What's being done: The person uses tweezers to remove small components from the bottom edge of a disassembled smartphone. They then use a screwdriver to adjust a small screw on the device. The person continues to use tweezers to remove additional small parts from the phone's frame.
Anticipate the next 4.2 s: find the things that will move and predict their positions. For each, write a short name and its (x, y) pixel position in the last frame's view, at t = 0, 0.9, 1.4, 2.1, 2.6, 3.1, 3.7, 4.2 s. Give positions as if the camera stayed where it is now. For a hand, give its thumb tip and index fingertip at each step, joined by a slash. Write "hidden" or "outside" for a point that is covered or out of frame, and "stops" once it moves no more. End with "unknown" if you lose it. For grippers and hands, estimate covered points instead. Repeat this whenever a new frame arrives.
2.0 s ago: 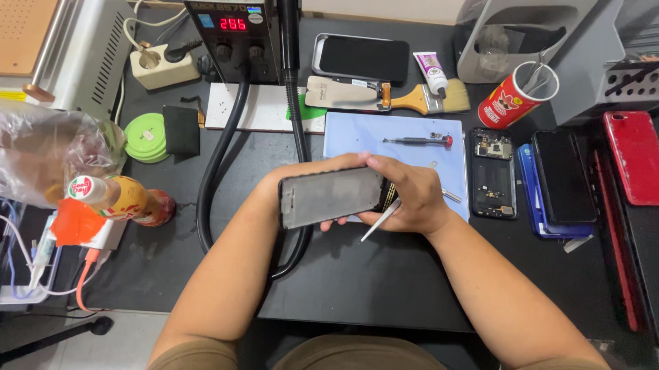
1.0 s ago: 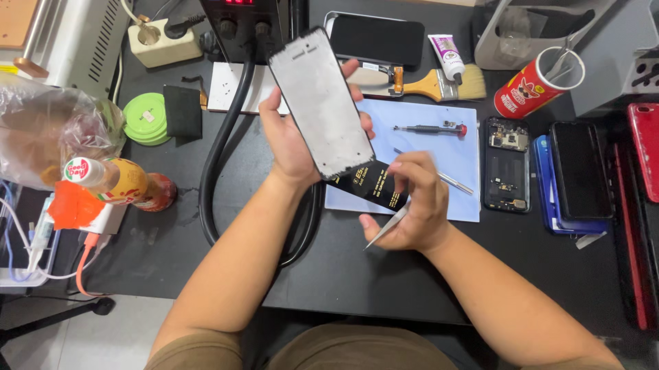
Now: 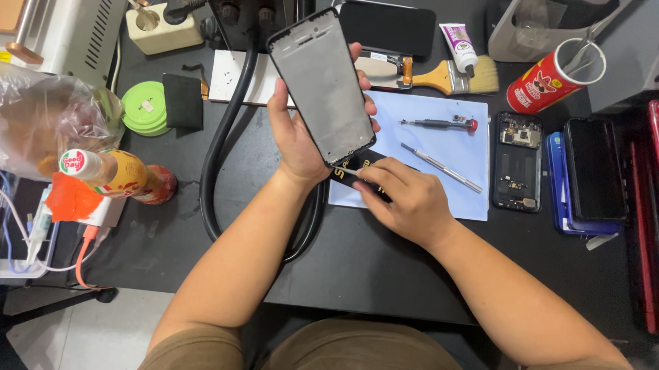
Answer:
silver metal tweezers: (376, 187) (380, 181) (391, 191) (397, 182) (396, 183) (392, 178) (396, 183) (396, 188)
left hand: (272, 77)/(354, 51) (271, 88)/(336, 48) (276, 90)/(339, 55) (277, 92)/(339, 54) (271, 92)/(337, 54) (273, 88)/(344, 53) (278, 85)/(352, 53) (284, 88)/(351, 61)

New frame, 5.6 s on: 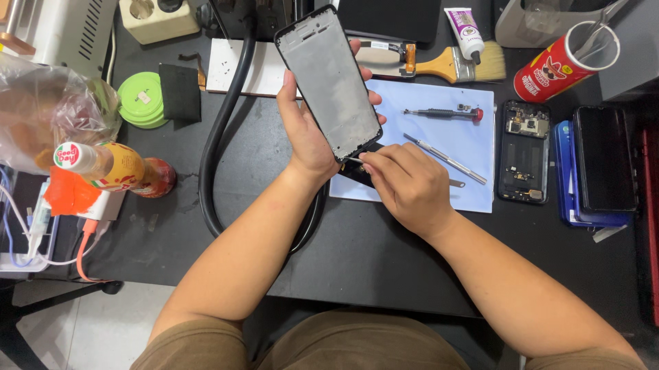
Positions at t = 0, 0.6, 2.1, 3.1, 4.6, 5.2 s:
disassembled smartphone frame with battery: (328, 82) (330, 83) (325, 79) (347, 88) (367, 87) (403, 177)
silver metal tweezers: (404, 171) (404, 171) (408, 166) (401, 171) (470, 176) (557, 111)
left hand: (286, 70)/(356, 43) (288, 72)/(356, 43) (278, 67)/(353, 35) (311, 71)/(380, 55) (349, 99)/(382, 58) (413, 213)/(423, 155)
right hand: (367, 166)/(365, 156) (366, 166)/(368, 160) (374, 159)/(376, 153) (369, 163)/(372, 156) (459, 150)/(463, 139) (536, 103)/(533, 98)

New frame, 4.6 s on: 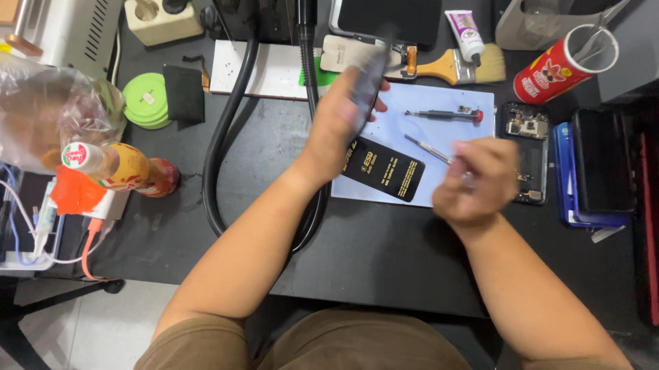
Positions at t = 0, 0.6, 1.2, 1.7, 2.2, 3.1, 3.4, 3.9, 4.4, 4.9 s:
disassembled smartphone frame with battery: (368, 90) (402, 178) (394, 177) stops
silver metal tweezers: (468, 177) (552, 114) (490, 134) (477, 127) (471, 123) (467, 124) (469, 126) (473, 142) (464, 149) (460, 141)
left hand: (350, 101)/(382, 63) (413, 215)/(422, 158) (391, 163)/(369, 136) (395, 157)/(371, 104) (409, 152)/(381, 80) (422, 140)/(403, 71) (422, 137)/(412, 89) (420, 141)/(411, 133) (416, 144)/(401, 146) (408, 140)/(410, 133)
right hand: (457, 152)/(461, 142) (532, 106)/(528, 102) (472, 111)/(473, 103) (456, 116)/(458, 108) (450, 117)/(452, 109) (445, 120)/(446, 113) (451, 121)/(449, 111) (424, 142)/(426, 133) (425, 142)/(428, 135) (424, 136)/(428, 128)

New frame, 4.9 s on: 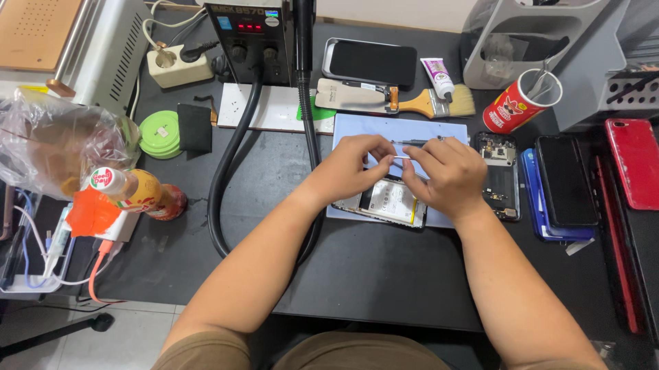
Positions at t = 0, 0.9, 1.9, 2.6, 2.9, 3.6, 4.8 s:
left hand: (391, 162)/(392, 157) (388, 167)/(390, 165) (386, 167)/(383, 166) (386, 164)/(377, 169) (388, 169)/(382, 169) (388, 165)/(378, 167) (384, 165)/(373, 172)

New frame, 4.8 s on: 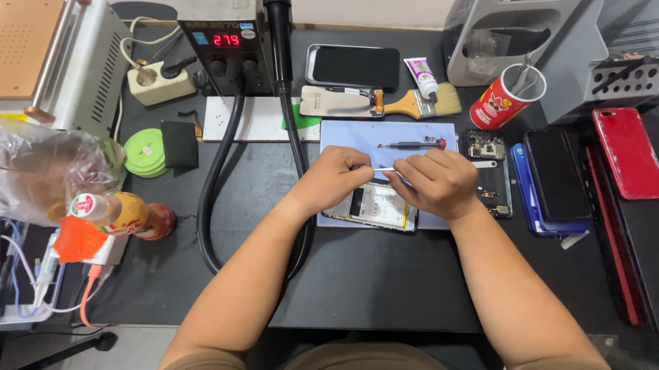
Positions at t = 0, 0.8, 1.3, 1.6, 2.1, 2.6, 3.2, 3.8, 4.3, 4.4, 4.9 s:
silver metal tweezers: (428, 166) (429, 155) (424, 155) (423, 159) (422, 163) (404, 165) (333, 174) (332, 185) (347, 185) (349, 185) (356, 181)
slim silver precision knife: hidden hidden hidden (393, 182) (393, 182) (393, 182) (393, 182) (406, 180) (371, 184) (374, 183) (376, 180)
left hand: (369, 173)/(359, 180) (370, 173)/(357, 180) (368, 171)/(358, 178) (369, 170)/(357, 178) (367, 166)/(358, 180) (385, 173)/(384, 157) (331, 123)/(339, 135) (346, 130)/(351, 149) (374, 147)/(367, 165) (378, 150)/(369, 165) (383, 152)/(377, 165)
right hand: (387, 168)/(398, 165) (389, 166)/(383, 148) (388, 166)/(382, 153) (392, 162)/(388, 156) (392, 163)/(392, 153) (397, 162)/(415, 157) (409, 154)/(418, 151) (406, 170)/(410, 164) (378, 169)/(378, 161) (381, 167)/(382, 160) (383, 168)/(382, 165)

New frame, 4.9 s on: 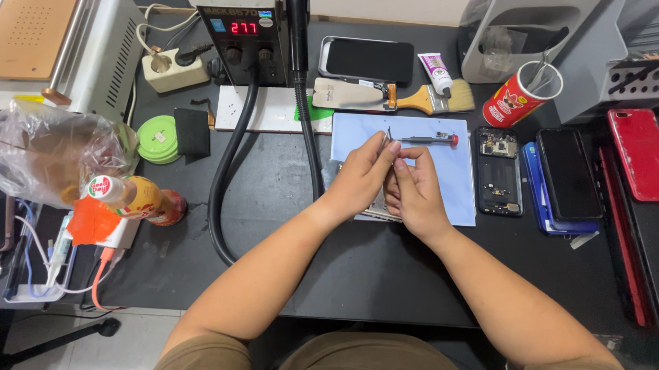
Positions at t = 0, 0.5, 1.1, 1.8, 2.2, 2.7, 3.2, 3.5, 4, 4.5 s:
slim silver precision knife: (397, 171) (398, 166) (407, 160) (398, 161) (399, 158) stops
left hand: (396, 146)/(389, 160) (401, 148)/(401, 160) (392, 145)/(394, 164) (392, 145)/(395, 160) (394, 145)/(399, 157) (396, 146)/(400, 158) (397, 146)/(403, 156) (395, 146)/(401, 159) (390, 143)/(396, 163) (388, 142)/(392, 163)

